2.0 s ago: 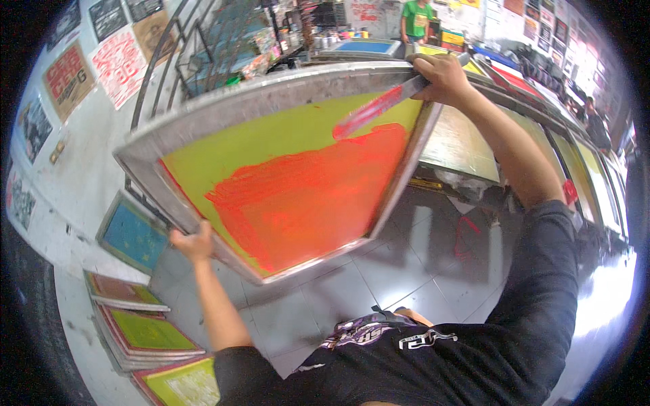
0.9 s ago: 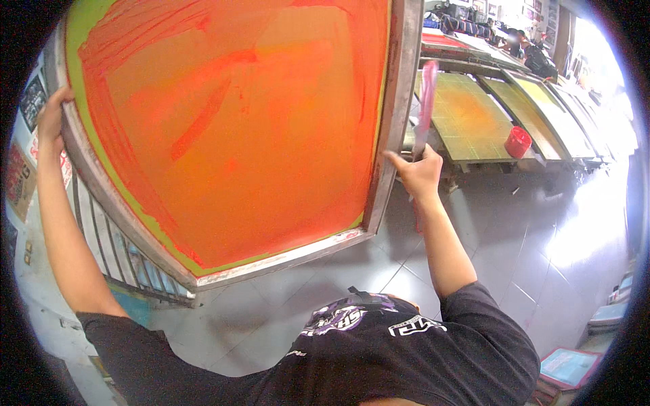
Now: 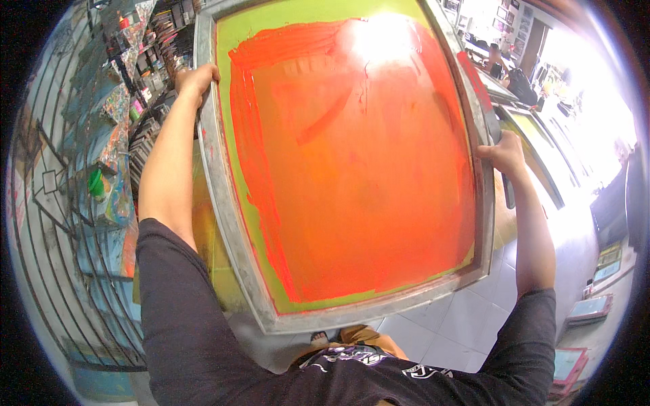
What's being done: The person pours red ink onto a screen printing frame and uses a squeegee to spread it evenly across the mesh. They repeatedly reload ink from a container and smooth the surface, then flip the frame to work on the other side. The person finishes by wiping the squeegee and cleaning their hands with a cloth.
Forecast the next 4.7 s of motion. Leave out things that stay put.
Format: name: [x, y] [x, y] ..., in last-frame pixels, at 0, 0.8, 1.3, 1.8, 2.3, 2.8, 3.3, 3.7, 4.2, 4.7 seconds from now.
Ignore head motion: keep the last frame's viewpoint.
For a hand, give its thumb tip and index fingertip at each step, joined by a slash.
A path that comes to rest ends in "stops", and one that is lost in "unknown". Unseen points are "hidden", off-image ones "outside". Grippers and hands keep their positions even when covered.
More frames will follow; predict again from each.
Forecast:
aluminium screen printing frame with red-inked green mesh: [347, 162] [355, 211] [352, 217] [346, 220] [346, 217] [346, 216] [350, 211] [354, 210] [356, 207] [347, 210]
long metal ink spatula with dark handle: [492, 122] [442, 156] [434, 130] [406, 137] [397, 137] [379, 134] [355, 135] [334, 140] [320, 139] [315, 134]
left hand: [215, 76]/[205, 78] [260, 131]/[252, 133] [253, 133]/[234, 135] [255, 142]/[239, 142] [256, 141]/[241, 142] [258, 139]/[244, 142] stops
right hand: [482, 149]/[490, 143] [443, 176]/[454, 173] [429, 135]/[441, 140] [404, 139]/[407, 137] [394, 138]/[399, 137] [378, 135]/[382, 135] [354, 139]/[359, 137] [331, 144]/[337, 141] [317, 144]/[323, 139] [316, 137]/[315, 132]

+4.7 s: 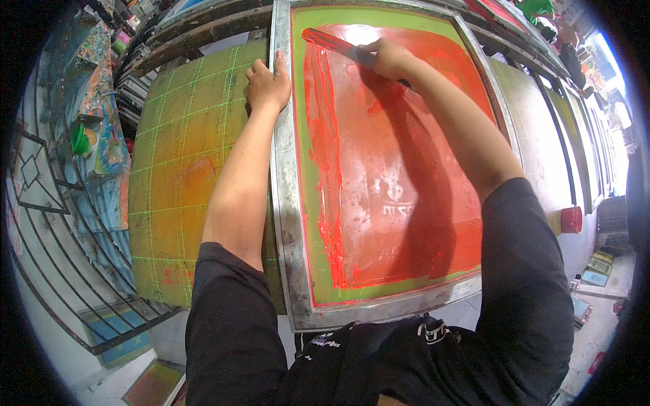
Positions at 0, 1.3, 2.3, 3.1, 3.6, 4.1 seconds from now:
aluminium screen printing frame with red-inked green mesh: [384, 150] [395, 163] [413, 148] stops
long metal ink spatula with dark handle: [361, 56] [390, 198] [553, 221] [564, 236] [562, 237] [567, 257]
left hand: [280, 53]/[258, 61] [263, 38]/[239, 53] [438, 286]/[392, 223] [552, 228]/[552, 191] [553, 224]/[552, 190] [556, 224]/[551, 188]
right hand: [362, 60]/[359, 53] [427, 203]/[399, 190] [559, 251]/[554, 227] [559, 250]/[565, 239] [557, 257]/[563, 244] [564, 279]/[566, 262]

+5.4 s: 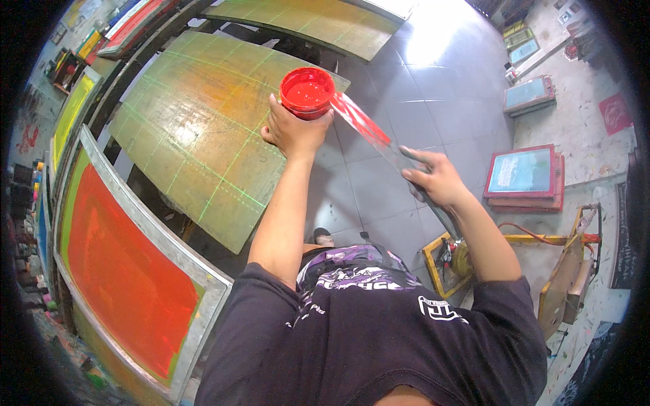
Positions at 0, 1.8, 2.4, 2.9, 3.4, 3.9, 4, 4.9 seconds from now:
long metal ink spatula with dark handle: [394, 156] [125, 209] [120, 180] [111, 203] [111, 207] [109, 204] [107, 217] [97, 258]
left hand: [332, 113]/[272, 94] [159, 388]/[155, 395] stops
right hand: [405, 176]/[399, 154] [132, 223]/[129, 195] [121, 190]/[127, 182] [108, 209]/[110, 198] [102, 212]/[101, 199] [110, 209]/[111, 200] [109, 222]/[109, 212] [102, 262]/[99, 255]

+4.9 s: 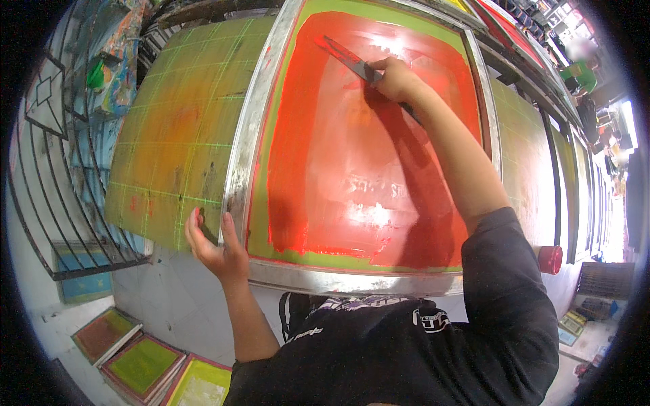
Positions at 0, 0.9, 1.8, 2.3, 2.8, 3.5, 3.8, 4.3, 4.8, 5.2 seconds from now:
long metal ink spatula with dark handle: [368, 74] [362, 196] [378, 37] [353, 38] [355, 63] [343, 136] [336, 162] [320, 178] [352, 176] [479, 172]
left hand: [223, 215]/[197, 210] [224, 211]/[197, 208] [226, 216]/[197, 212] [227, 218]/[198, 215] [227, 216]/[198, 214] [230, 207]/[199, 207] [229, 204]/[199, 205] [223, 206]/[196, 208] [214, 206]/[191, 208] [203, 217]/[190, 208]
right hand: [372, 85]/[369, 76] [396, 202]/[363, 182] [383, 46]/[379, 34] [365, 48]/[358, 35] [372, 75]/[360, 60] [372, 141]/[354, 126] [369, 162]/[341, 149] [345, 162]/[315, 166] [362, 157]/[339, 166] [505, 184]/[485, 163]

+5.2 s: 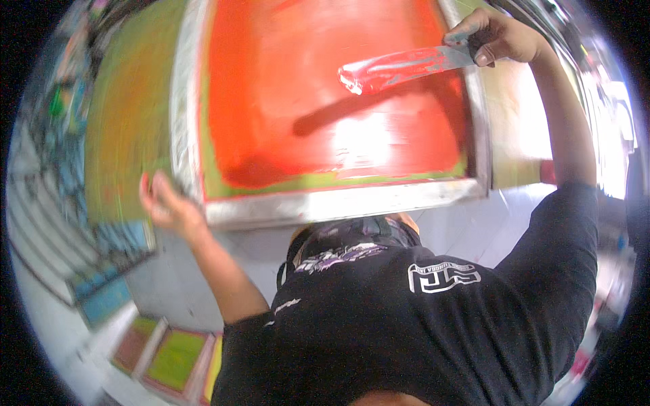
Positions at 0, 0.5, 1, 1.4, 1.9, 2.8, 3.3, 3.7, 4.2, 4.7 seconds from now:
long metal ink spatula with dark handle: [442, 59] [546, 196] [542, 197] [541, 207] [553, 222] [538, 215] [545, 179] [537, 211] [554, 181] [541, 200]
left hand: [156, 177]/[147, 174] [203, 151]/[179, 133] [524, 179]/[525, 135] [527, 174]/[527, 130] stops
right hand: [477, 68]/[448, 49] [540, 218]/[539, 201] [539, 213]/[543, 201] [538, 226]/[545, 211] [552, 240]/[556, 225] [541, 224]/[537, 218] [548, 190]/[546, 183] [540, 218]/[536, 213] [549, 205]/[556, 190] [538, 221]/[545, 203]

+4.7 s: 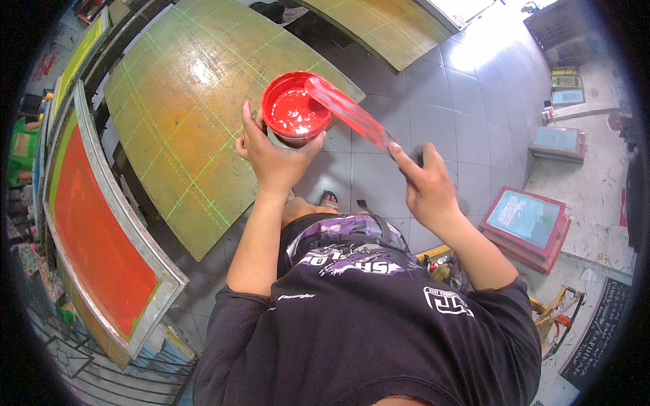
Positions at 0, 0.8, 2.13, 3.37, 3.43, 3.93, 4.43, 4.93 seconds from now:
long metal ink spatula with dark handle: [386, 142] [402, 157] [422, 188] [443, 175] [448, 171] [373, 126] [381, 127] [164, 226]
left hand: [321, 138]/[247, 102] [322, 137]/[247, 102] [320, 134]/[246, 101] [321, 137]/[246, 106] [321, 139]/[247, 107] [322, 134]/[246, 104] [248, 232]/[149, 224] [135, 367]/[131, 370]
right hand: [412, 173]/[392, 145] [434, 185]/[407, 162] [436, 195]/[432, 195] [455, 181]/[445, 180] [462, 178]/[451, 174] [402, 160]/[386, 138] [407, 176]/[396, 148] [172, 229]/[164, 224]

